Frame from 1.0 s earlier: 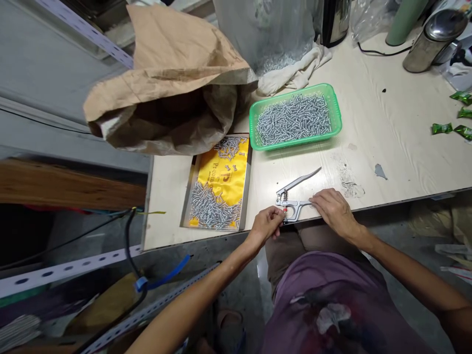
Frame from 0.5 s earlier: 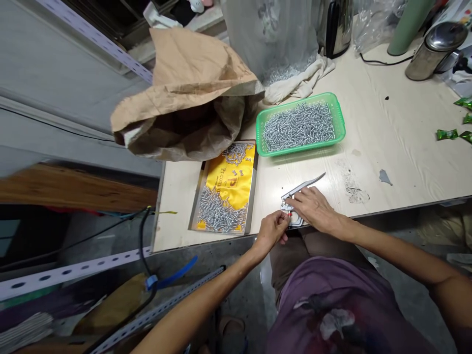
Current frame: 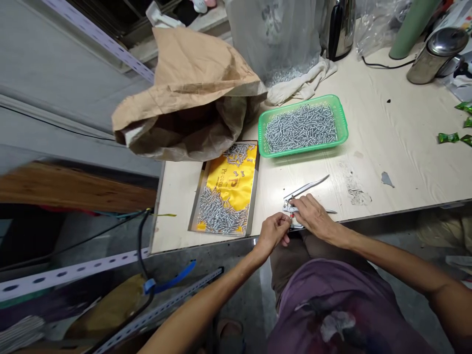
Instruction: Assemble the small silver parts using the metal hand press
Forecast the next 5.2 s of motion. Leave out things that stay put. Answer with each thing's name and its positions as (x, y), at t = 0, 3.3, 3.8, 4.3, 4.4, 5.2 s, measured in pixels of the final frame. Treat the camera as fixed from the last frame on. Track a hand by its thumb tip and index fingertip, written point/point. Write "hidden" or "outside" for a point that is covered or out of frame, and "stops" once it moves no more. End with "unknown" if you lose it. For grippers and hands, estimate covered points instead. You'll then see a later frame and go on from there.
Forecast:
metal hand press: (298, 202) hidden hidden (311, 198) (304, 202) (300, 205)

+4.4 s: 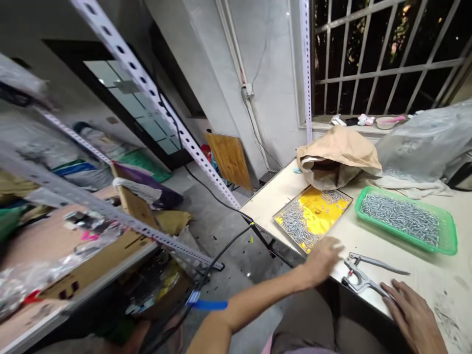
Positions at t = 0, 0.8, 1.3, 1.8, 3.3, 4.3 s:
metal hand press: (369, 278) (365, 277) (366, 265) (362, 264) (369, 278) (370, 279)
left hand: (341, 257)/(342, 251) (299, 206)/(298, 210) (322, 231)/(322, 232) (338, 280)/(341, 280) (357, 279)/(351, 278) (349, 281)/(344, 284)
right hand: (388, 301)/(380, 283) (385, 295)/(377, 283) (351, 279)/(347, 283) (349, 279)/(344, 279) (384, 295)/(379, 282) (388, 293)/(378, 284)

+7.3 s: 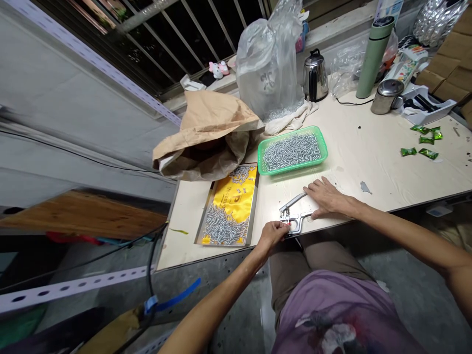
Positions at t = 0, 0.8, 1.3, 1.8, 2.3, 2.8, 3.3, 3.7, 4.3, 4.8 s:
metal hand press: (296, 212) (305, 211) (310, 208) (303, 203) (293, 211) (285, 198) (287, 210) (287, 208) (293, 209) (293, 210)
left hand: (290, 227)/(287, 230) (305, 217)/(302, 204) (311, 214)/(310, 206) (314, 218)/(310, 202) (329, 238)/(316, 215) (329, 234)/(317, 219) (237, 208)/(241, 208) (227, 209)/(231, 212) (285, 215)/(284, 220) (288, 219)/(284, 227)
right hand: (310, 217)/(304, 191) (312, 214)/(312, 204) (316, 208)/(314, 208) (315, 212)/(307, 195) (298, 191)/(298, 191) (283, 222)/(284, 225) (275, 147)/(274, 141) (299, 205)/(295, 203) (310, 208)/(304, 208) (311, 210)/(305, 211)

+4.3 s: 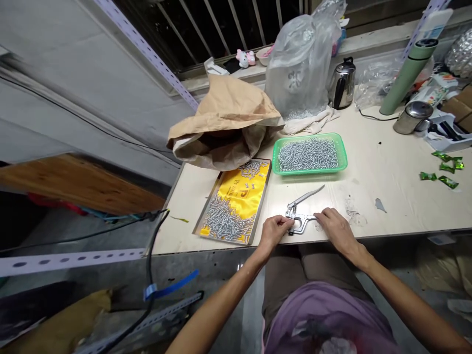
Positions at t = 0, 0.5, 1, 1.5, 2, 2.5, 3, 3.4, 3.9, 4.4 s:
metal hand press: (302, 214) (302, 215) (302, 216) (302, 216) (301, 216) (303, 218) (314, 213) (318, 215) (320, 219) (306, 222)
left hand: (294, 220)/(291, 224) (295, 224)/(289, 231) (297, 225)/(290, 232) (298, 226)/(290, 233) (297, 225)/(290, 235) (292, 226)/(289, 234) (314, 225)/(316, 207) (316, 226)/(316, 208) (317, 225)/(319, 216) (291, 227)/(285, 231)
right hand: (320, 217)/(314, 216) (321, 219)/(314, 219) (316, 220)/(312, 209) (318, 224)/(307, 193) (318, 219)/(310, 200) (320, 222)/(320, 213) (321, 221)/(319, 213) (323, 224)/(323, 210) (323, 224)/(323, 218) (318, 230)/(314, 219)

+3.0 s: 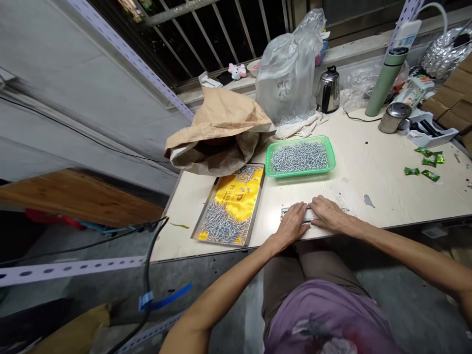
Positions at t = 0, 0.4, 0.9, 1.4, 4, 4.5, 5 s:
metal hand press: (308, 212) (311, 213) (313, 217) (300, 221) (300, 209) stops
left hand: (308, 224)/(309, 206) (309, 225)/(310, 207) (311, 223)/(312, 215) (285, 226)/(280, 231) (210, 199)/(212, 201) (242, 201)/(246, 204) (236, 205)/(241, 206)

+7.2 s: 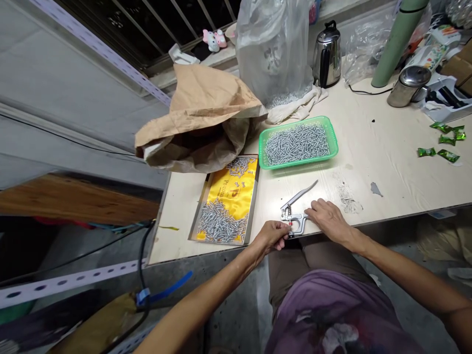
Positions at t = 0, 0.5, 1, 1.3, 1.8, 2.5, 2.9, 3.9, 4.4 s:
metal hand press: (298, 212) (296, 212) (295, 211) (295, 211) (296, 211) (311, 208) (311, 210) (293, 200) (293, 217)
left hand: (296, 227)/(289, 233) (297, 226)/(289, 233) (297, 225)/(289, 232) (297, 225)/(289, 233) (292, 224)/(287, 235) (310, 219)/(309, 203) (310, 214)/(308, 208) (337, 240)/(326, 215) (227, 210)/(228, 212)
right hand: (309, 214)/(309, 216) (300, 185)/(301, 189) (296, 187)/(297, 189) (303, 214)/(297, 190) (311, 214)/(306, 198) (317, 217)/(316, 206) (318, 210)/(316, 210) (283, 226)/(285, 228) (285, 146)/(283, 140)

